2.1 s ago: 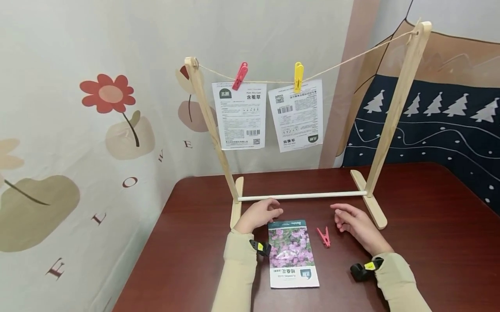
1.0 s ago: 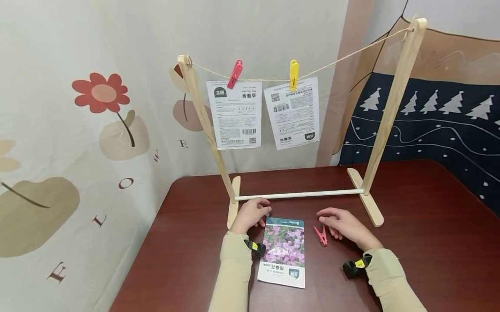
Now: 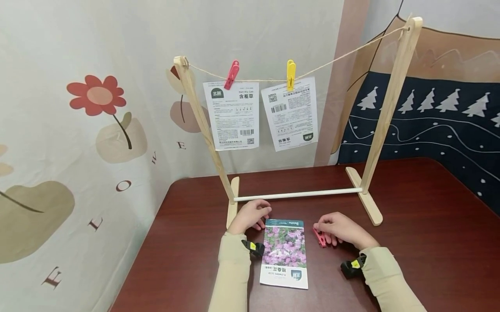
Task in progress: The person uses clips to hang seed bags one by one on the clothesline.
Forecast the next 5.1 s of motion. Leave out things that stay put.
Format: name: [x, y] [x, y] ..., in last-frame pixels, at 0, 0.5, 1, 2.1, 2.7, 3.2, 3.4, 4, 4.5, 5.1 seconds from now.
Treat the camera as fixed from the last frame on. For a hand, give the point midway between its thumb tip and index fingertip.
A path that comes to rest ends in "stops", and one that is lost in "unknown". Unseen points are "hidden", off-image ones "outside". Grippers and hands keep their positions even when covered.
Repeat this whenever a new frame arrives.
purple flower seed packet: [284, 253] [284, 253] [284, 253] [285, 254] [286, 253] [289, 253] [289, 253] [292, 250] stops
red clothespin: [320, 237] [318, 237] [319, 234] [320, 230] [319, 229] [318, 229] [317, 229] [315, 226] stops
left hand: [264, 208] [267, 214] [269, 220] [272, 225] [270, 227] [270, 228] [269, 228] [269, 225] stops

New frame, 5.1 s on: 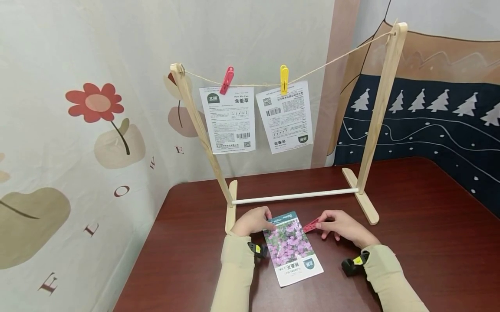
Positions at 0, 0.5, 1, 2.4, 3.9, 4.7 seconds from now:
purple flower seed packet: [291, 248] [292, 248] [292, 249] [293, 253] [292, 240] [287, 233]
red clothespin: [311, 225] [310, 226] [311, 226] [312, 227] [317, 215] [318, 214]
left hand: [266, 226] [266, 226] [266, 226] [268, 224] [266, 214] [260, 208]
right hand: [311, 227] [311, 227] [311, 227] [311, 225] [318, 214] [320, 212]

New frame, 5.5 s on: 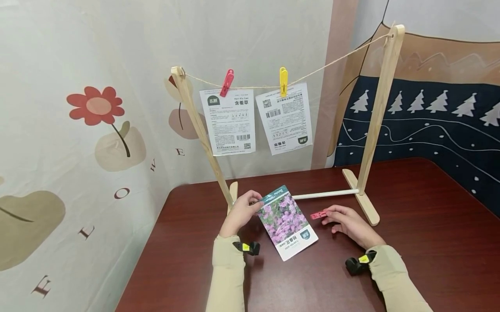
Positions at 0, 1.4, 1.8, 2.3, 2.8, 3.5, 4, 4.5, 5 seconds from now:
purple flower seed packet: [285, 223] [293, 204] [293, 208] [293, 211] [294, 212] [296, 218] [296, 223] [297, 232] [297, 233]
left hand: [256, 202] [260, 195] [264, 193] [269, 194] [269, 196] [267, 201] [266, 209] [271, 218] [270, 223]

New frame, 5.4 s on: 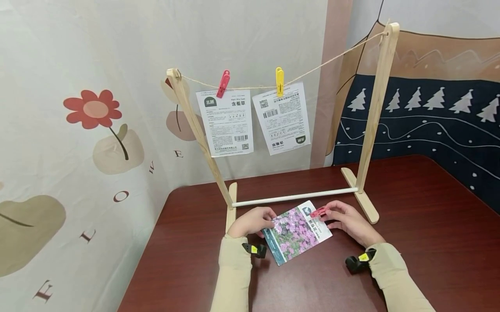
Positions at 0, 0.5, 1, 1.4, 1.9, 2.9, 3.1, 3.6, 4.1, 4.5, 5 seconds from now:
purple flower seed packet: [296, 232] [295, 230] [294, 223] [293, 218] [291, 214] [291, 202] [291, 201] [292, 200] [292, 200] [293, 197] [292, 194]
red clothespin: [319, 212] [319, 213] [320, 211] [321, 210] [322, 208] [322, 209] [322, 210] [323, 211] [323, 208] [325, 206] [327, 201]
left hand: [269, 223] [268, 222] [267, 216] [267, 213] [266, 211] [262, 202] stops
right hand: [319, 211] [320, 212] [321, 210] [322, 208] [323, 206] [323, 206] [323, 207] [323, 208] [324, 206] [326, 205] [328, 201]

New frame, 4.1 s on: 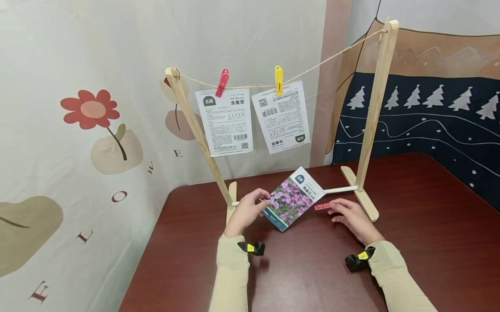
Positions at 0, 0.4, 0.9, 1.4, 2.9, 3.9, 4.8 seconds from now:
purple flower seed packet: [292, 198] [292, 196] [291, 193] [293, 192] [294, 185] [297, 189] [300, 188]
red clothespin: [323, 206] [324, 205] [326, 200] [328, 197] [360, 175] [365, 171] [365, 170]
right hand: [324, 205] [326, 203] [328, 200] [331, 198] [365, 180] [368, 174] [368, 172]

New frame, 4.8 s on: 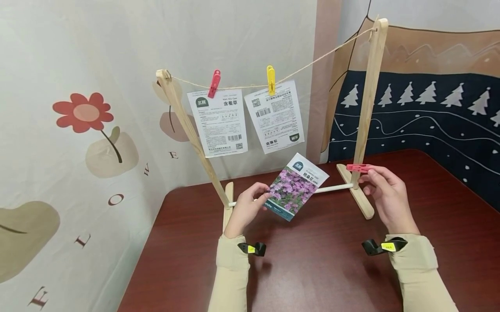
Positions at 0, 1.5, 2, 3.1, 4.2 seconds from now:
purple flower seed packet: [295, 187] [295, 172] [295, 167] [308, 165] [315, 154]
red clothespin: [359, 168] [337, 173] [334, 172] [345, 150] [352, 128]
left hand: [264, 193] [263, 185] [262, 181] [279, 184] [286, 176]
right hand: [362, 170] [341, 174] [338, 174] [348, 152] [356, 127]

